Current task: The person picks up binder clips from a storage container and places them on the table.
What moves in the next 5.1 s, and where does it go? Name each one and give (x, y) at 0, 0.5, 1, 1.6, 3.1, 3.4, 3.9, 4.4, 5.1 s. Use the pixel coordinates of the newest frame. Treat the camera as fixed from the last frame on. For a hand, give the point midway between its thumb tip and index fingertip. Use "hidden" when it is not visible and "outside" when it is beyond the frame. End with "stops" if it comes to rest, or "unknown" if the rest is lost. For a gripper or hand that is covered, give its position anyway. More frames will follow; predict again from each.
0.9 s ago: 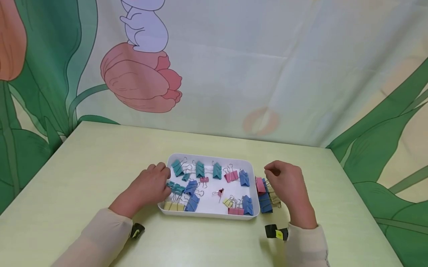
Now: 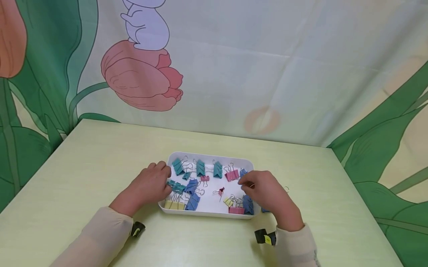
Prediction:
medium pink binder clip: (236, 211) (236, 211) (236, 211) (234, 209) (258, 174) (273, 172) (284, 170) (280, 176) (272, 182)
right hand: (233, 182) (227, 190) (224, 192) (226, 196) (259, 165) (271, 162) (281, 161) (277, 166) (269, 169)

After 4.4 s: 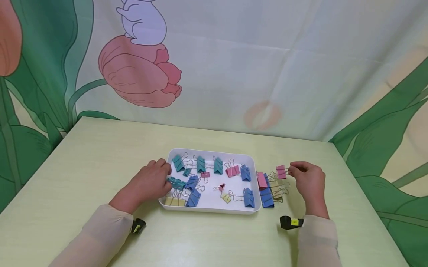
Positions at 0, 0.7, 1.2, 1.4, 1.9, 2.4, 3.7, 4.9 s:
medium pink binder clip: (281, 172) (273, 178) stops
right hand: (278, 161) (270, 165) (269, 167) (270, 166) (274, 165) (277, 154) (235, 181) (239, 183)

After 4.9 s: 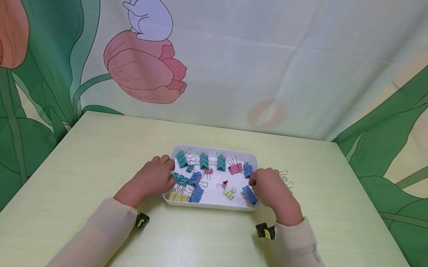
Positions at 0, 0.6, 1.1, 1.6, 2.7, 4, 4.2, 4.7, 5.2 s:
blue binder clip: (249, 195) (252, 181) (273, 168) (287, 170) (283, 185) stops
right hand: (242, 180) (249, 172) (272, 161) (284, 162) (278, 173) (280, 167) (273, 164) (244, 168) (226, 178)

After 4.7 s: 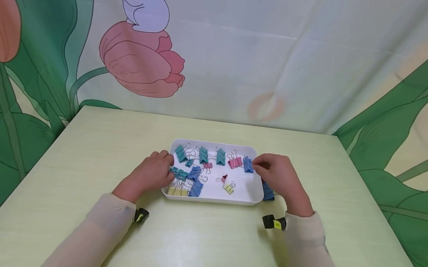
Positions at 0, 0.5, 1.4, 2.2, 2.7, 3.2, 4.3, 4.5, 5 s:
small yellow binder clip: (229, 189) (229, 189) (229, 190) (233, 182) (250, 166) (271, 158) (276, 172) (275, 173) (274, 176)
right hand: (244, 162) (226, 173) (222, 181) (227, 175) (245, 161) (265, 155) (274, 165) stops

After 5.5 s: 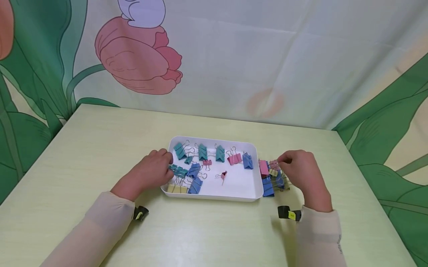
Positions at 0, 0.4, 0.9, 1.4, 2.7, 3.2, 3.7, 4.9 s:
small pink binder clip: (223, 175) (223, 175) (223, 175) (223, 175) hidden (226, 178) (232, 173) (280, 160)
right hand: (266, 160) (256, 159) (242, 158) (222, 163) (215, 173) (218, 169) (222, 162) (267, 151)

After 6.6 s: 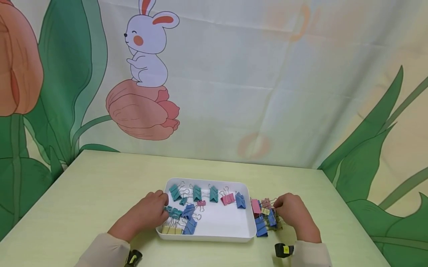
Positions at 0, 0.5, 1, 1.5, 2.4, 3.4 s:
left hand: (166, 201) (167, 200) (166, 185) stops

